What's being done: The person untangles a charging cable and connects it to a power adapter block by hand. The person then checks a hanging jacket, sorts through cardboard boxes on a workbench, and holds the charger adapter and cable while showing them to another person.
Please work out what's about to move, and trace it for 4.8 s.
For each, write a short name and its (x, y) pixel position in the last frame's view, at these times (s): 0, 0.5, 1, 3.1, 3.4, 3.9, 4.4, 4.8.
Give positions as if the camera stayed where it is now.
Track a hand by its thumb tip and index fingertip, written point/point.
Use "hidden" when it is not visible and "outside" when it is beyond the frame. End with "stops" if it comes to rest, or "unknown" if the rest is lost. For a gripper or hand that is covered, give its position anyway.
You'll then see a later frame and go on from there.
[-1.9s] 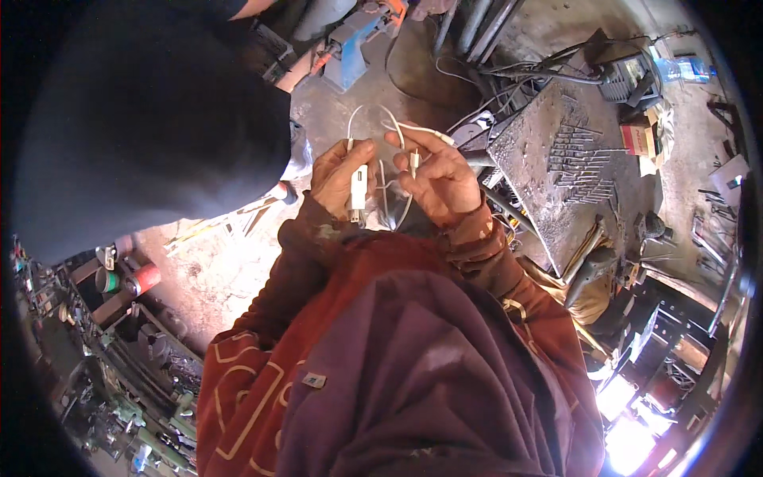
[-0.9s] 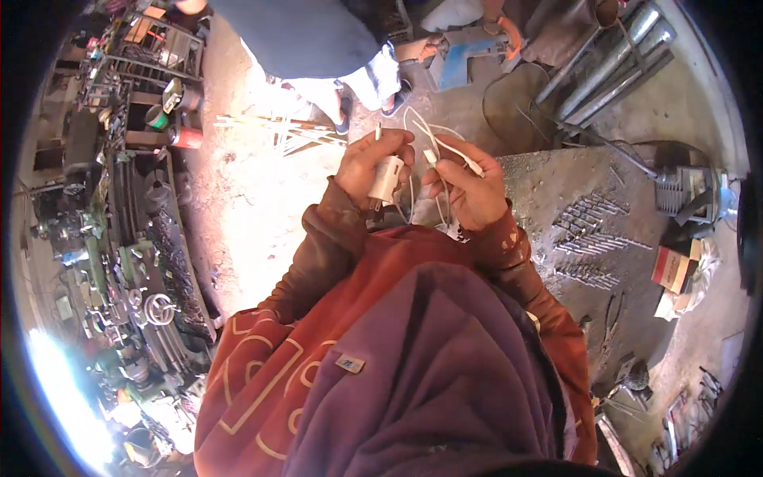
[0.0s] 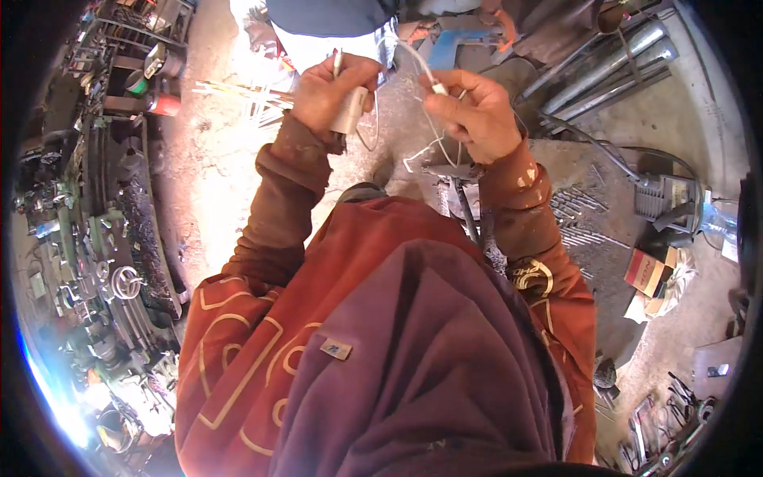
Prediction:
white power adapter: (349, 111) (365, 136) (443, 136) (383, 137) (410, 114) (440, 91) (459, 69) (473, 48)
white charging cable: (436, 101) (510, 68) (426, 179) (374, 182) (388, 165) (447, 79) (454, 52) (467, 54)
small white cigarette: (337, 62) hidden hidden (387, 94) hidden hidden hidden hidden
left hand: (371, 66)/(376, 68) (382, 112)/(381, 123) (468, 101)/(486, 129) (399, 101)/(410, 113) (422, 155)/(420, 154) (472, 87)/(465, 106) (480, 61)/(483, 79) (491, 40)/(489, 49)
right hand: (432, 100)/(425, 83) (643, 36)/(567, 1) (474, 296)/(445, 264) (385, 233)/(381, 224) (404, 199)/(398, 189) (462, 58)/(455, 61) (467, 26)/(463, 32) (482, 36)/(478, 41)

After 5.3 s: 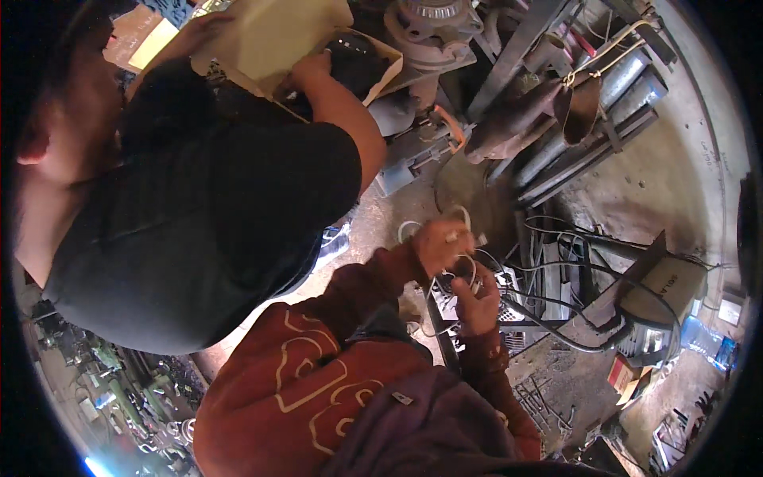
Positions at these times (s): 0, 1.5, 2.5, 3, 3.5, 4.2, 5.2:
white power adapter: hidden (406, 238) (432, 190) (417, 134) (401, 134) (398, 150) (385, 195)
white charging cable: (453, 262) (441, 279) (451, 208) (446, 137) (442, 198) (449, 234) (438, 207)
small white cigarette: hidden hidden hidden hidden (393, 162) (387, 176) (375, 225)
left hand: (469, 241)/(467, 247) (412, 207)/(412, 215) (421, 163)/(432, 154) (404, 134)/(423, 149) (391, 131)/(406, 132) (389, 147)/(399, 149) (375, 199)/(388, 197)
right hand: (456, 281)/(463, 267) (455, 284)/(454, 277) (433, 209)/(438, 212) (415, 157)/(429, 144) (434, 205)/(439, 203) (442, 240)/(444, 238) (452, 174)/(449, 179)

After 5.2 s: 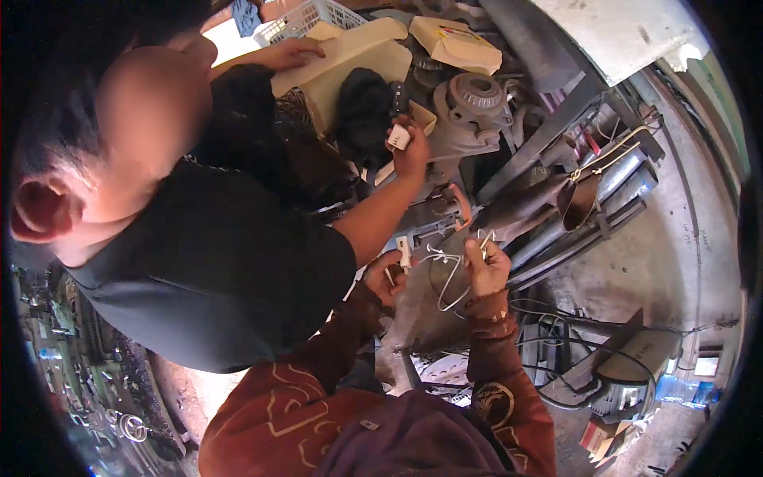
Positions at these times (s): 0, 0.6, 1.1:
white power adapter: (404, 252) (419, 254) (420, 255)
small white cigarette: (389, 277) (406, 277) (406, 280)
left hand: (395, 253)/(405, 254) (412, 255)/(420, 253) (411, 256)/(422, 257)
right hand: (471, 242)/(466, 246) (464, 257)/(461, 260) (461, 259)/(458, 262)

